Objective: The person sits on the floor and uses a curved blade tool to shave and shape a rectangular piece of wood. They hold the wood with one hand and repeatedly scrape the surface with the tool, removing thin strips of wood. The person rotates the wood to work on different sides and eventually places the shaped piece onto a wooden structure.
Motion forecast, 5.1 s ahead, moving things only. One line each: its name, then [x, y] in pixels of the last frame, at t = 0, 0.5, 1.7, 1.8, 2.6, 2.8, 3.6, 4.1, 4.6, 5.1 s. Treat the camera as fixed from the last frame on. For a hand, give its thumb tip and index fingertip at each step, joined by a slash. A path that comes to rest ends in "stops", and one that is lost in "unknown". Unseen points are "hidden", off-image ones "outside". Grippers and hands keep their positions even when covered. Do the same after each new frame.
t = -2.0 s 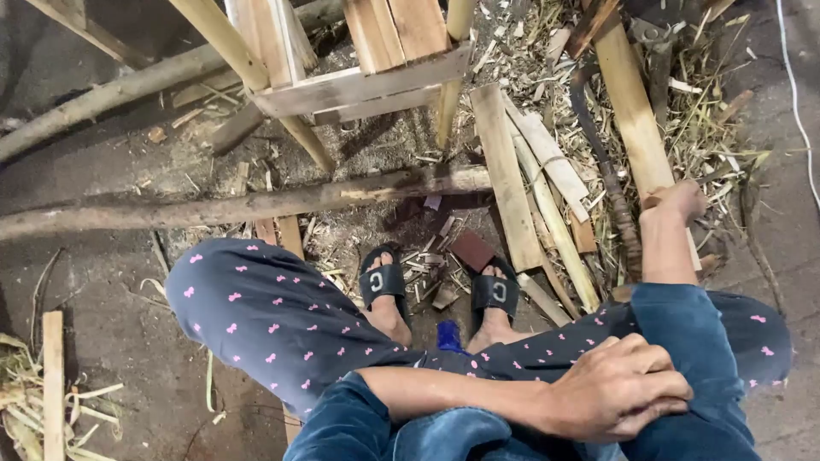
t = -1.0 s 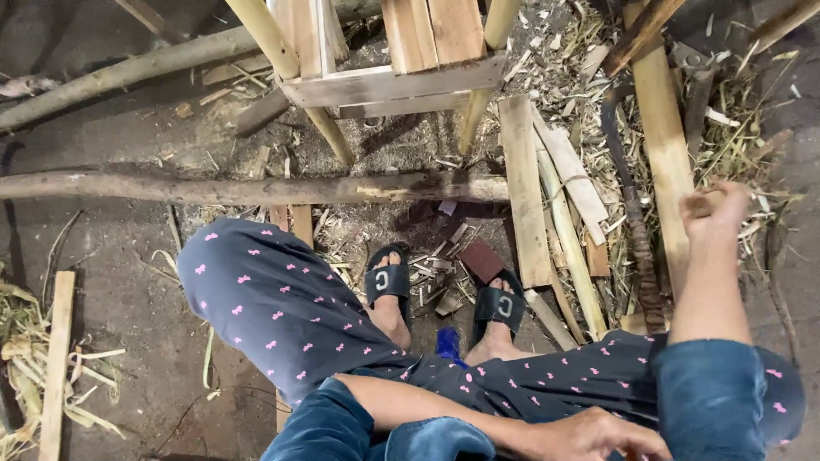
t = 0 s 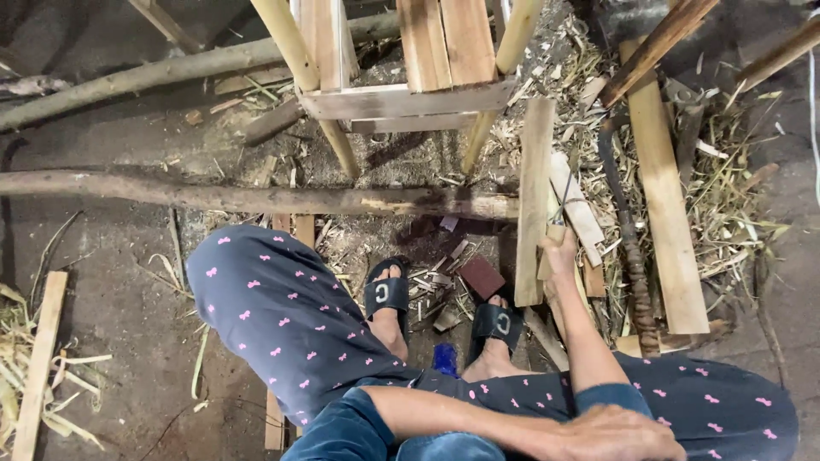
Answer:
flat rectangular wooden plank: [534, 201] [568, 214] [543, 272] [541, 274] [512, 256] [494, 241] [467, 242] [459, 223] [447, 224] [443, 225]
long-handled curved billhook: [627, 228] [627, 228] [627, 228] [627, 228] [627, 228] [627, 228] [627, 228] [638, 198] [655, 204] [759, 222]
chisel with wooden handle: [559, 224] hidden [712, 205] [687, 205] [669, 214] [618, 222] [538, 224] [528, 223] stops
left hand: [643, 449]/[673, 454] [512, 205]/[517, 196] [565, 176]/[550, 176] [568, 181]/[551, 181] [522, 193]/[525, 182] [512, 194]/[524, 193] [491, 199]/[496, 204] [480, 185]/[480, 200] [472, 188]/[486, 191] [470, 179]/[486, 180]
right hand: [543, 241]/[554, 225] [574, 270]/[532, 258] [589, 188]/[591, 187] [570, 195]/[578, 194] [621, 212]/[597, 198] [588, 218]/[577, 208] [531, 225]/[540, 216] [631, 231]/[636, 227] [646, 225]/[657, 220] [758, 261]/[765, 226]

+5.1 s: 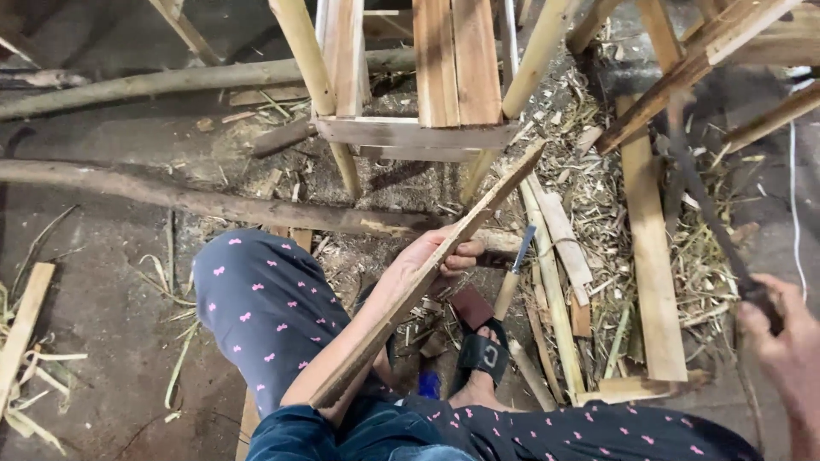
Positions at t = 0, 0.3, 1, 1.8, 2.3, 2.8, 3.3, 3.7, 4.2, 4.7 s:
flat rectangular wooden plank: [432, 271] [454, 274] [447, 290] [399, 382] [346, 302] [280, 221] [200, 82] [220, 63] [236, 56] [205, 58]
long-handled curved billhook: [743, 282] [641, 320] [590, 335] [533, 323] [498, 281] [422, 199] [352, 138] [326, 101] [362, 122] [394, 158]
left hand: [462, 225]/[477, 226] [471, 243]/[490, 212] [467, 246]/[481, 233] [465, 333]/[488, 314] [319, 331]/[335, 204] [248, 214]/[274, 184] [262, 81]/[218, 65] [314, 82]/[249, 62] [310, 85]/[282, 79] [283, 75]/[243, 56]
right hand: [749, 317]/[754, 282] [650, 325]/[654, 292] [611, 337]/[602, 303] [521, 336]/[522, 285] [483, 263]/[507, 247] [440, 219]/[452, 205] [445, 213]/[438, 195] [432, 206]/[431, 200] [427, 198]/[424, 192] [419, 202]/[420, 197]

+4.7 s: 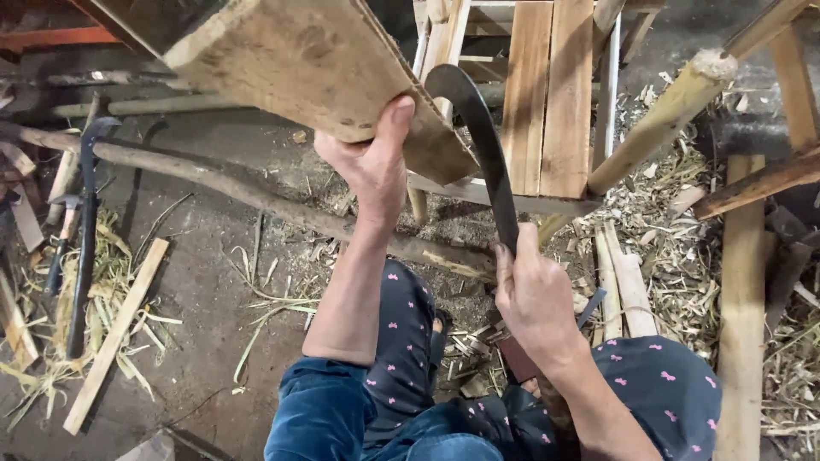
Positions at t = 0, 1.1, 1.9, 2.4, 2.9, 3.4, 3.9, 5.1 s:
flat rectangular wooden plank: [340, 79] [341, 81] [340, 90] [340, 83] [330, 94] [315, 93] [327, 94] [317, 100]
long-handled curved billhook: [507, 233] [509, 224] [499, 226] [505, 223] [504, 219] [503, 224] [496, 223] [491, 225]
left hand: [409, 108]/[374, 81] [416, 104]/[365, 82] [402, 109]/[375, 98] [402, 109]/[364, 87] [383, 111]/[354, 91] [368, 114]/[328, 99] [387, 110]/[333, 92] [378, 122]/[319, 94]
right hand: [501, 243]/[503, 237] [507, 240]/[511, 225] [498, 259]/[503, 233] [502, 245]/[513, 231] [503, 261]/[507, 237] [508, 247]/[506, 232] [500, 258]/[503, 235] [490, 256]/[498, 233]

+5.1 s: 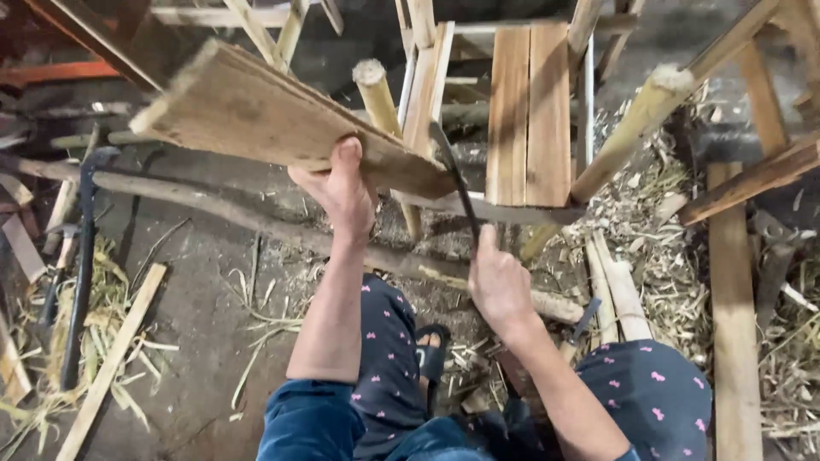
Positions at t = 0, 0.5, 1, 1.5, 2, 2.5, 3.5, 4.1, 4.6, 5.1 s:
flat rectangular wooden plank: [301, 125] [306, 128] [308, 135] [309, 129] [302, 130] [355, 97] [308, 117] [337, 88] [346, 83] [338, 83]
long-handled curved billhook: [475, 233] [488, 234] [488, 232] [492, 230] [495, 236] [496, 232] [503, 229] [503, 231] [494, 233] [494, 229]
left hand: [360, 143]/[303, 120] [364, 143]/[303, 120] [361, 144]/[314, 123] [362, 138]/[304, 115] [348, 140]/[302, 128] [423, 147]/[394, 116] [375, 137]/[338, 120] [414, 127]/[388, 96] [388, 123]/[380, 134] [395, 117]/[388, 126]
right hand: [477, 263]/[483, 240] [489, 264]/[496, 247] [487, 260]/[490, 242] [488, 250]/[495, 236] [496, 251]/[498, 236] [496, 255]/[497, 245] [493, 244]/[501, 234] [501, 247]/[501, 240] [494, 253]/[494, 243] [497, 241]/[496, 231]

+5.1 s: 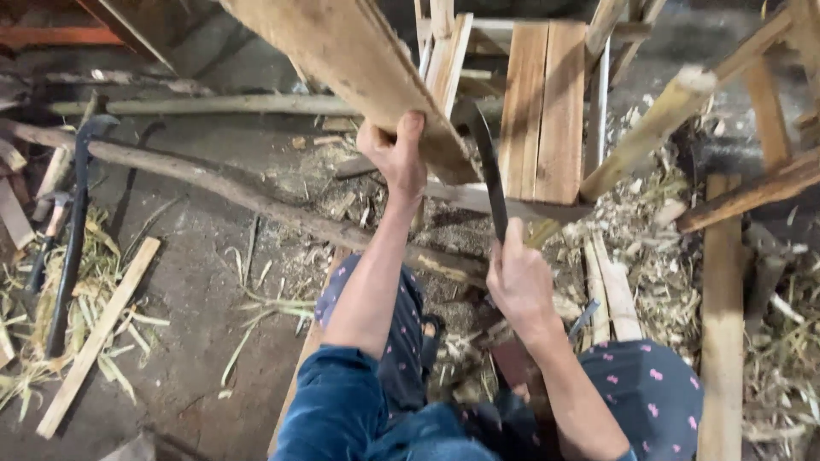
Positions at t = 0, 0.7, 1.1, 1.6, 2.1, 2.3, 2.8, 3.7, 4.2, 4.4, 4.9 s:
flat rectangular wooden plank: [365, 70] [370, 81] [360, 74] [351, 86] [364, 86] [348, 109] [333, 127] [340, 129] [321, 109] [308, 127] [395, 160]
long-handled curved billhook: [501, 230] [498, 234] [499, 231] [500, 229] [491, 227] [489, 227] [486, 222] [492, 224] [498, 219] stops
left hand: [418, 110]/[409, 119] [415, 114]/[407, 122] [413, 117]/[406, 125] [409, 124]/[410, 133] [430, 119]/[386, 93] [416, 123]/[408, 90] [391, 132]/[400, 102] [407, 119]/[386, 99] [349, 113]/[347, 90] [311, 114]/[317, 95] [369, 121]/[375, 115]
right hand: [503, 243]/[502, 233] [492, 252]/[496, 237] [493, 263]/[505, 235] [499, 253]/[501, 239] [492, 262]/[495, 232] [493, 263]/[495, 232] [498, 253]/[491, 227] [490, 258]/[496, 227] [496, 253]/[502, 234] [500, 247]/[503, 232] [502, 240]/[505, 231]

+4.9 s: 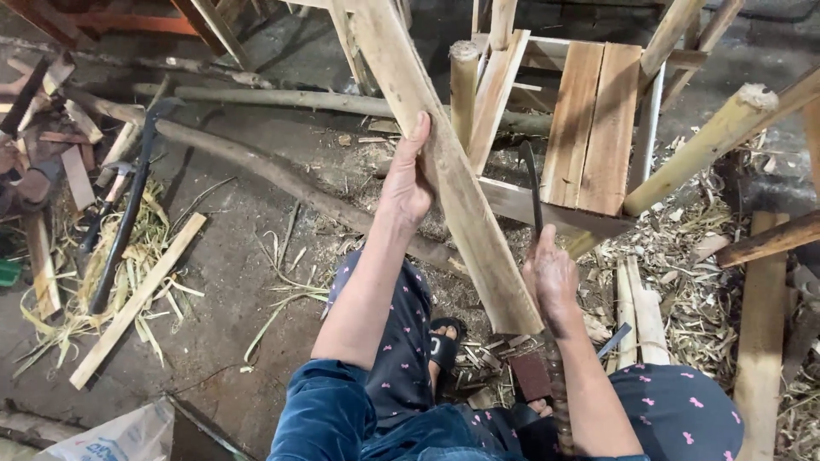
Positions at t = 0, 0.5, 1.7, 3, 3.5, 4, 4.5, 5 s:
flat rectangular wooden plank: [442, 160] [457, 169] [455, 156] [429, 158] [462, 158] [442, 141] [453, 120] [456, 161]
long-handled curved billhook: [539, 230] [539, 231] [538, 233] [542, 230] [539, 231] [545, 229] [572, 237] [561, 236]
left hand: [424, 121]/[428, 117] [442, 123]/[453, 123] [476, 144]/[460, 125] [435, 178]/[417, 170] [480, 180]/[473, 143] [447, 155]/[443, 148] [467, 143]/[458, 126] [467, 174]/[469, 153]
right hand: [535, 253]/[539, 244] [536, 252]/[538, 246] [533, 252]/[536, 242] [531, 235]/[532, 232] [530, 238]/[527, 231] [525, 229]/[524, 231] [562, 219]/[550, 209] [544, 225]/[540, 214]

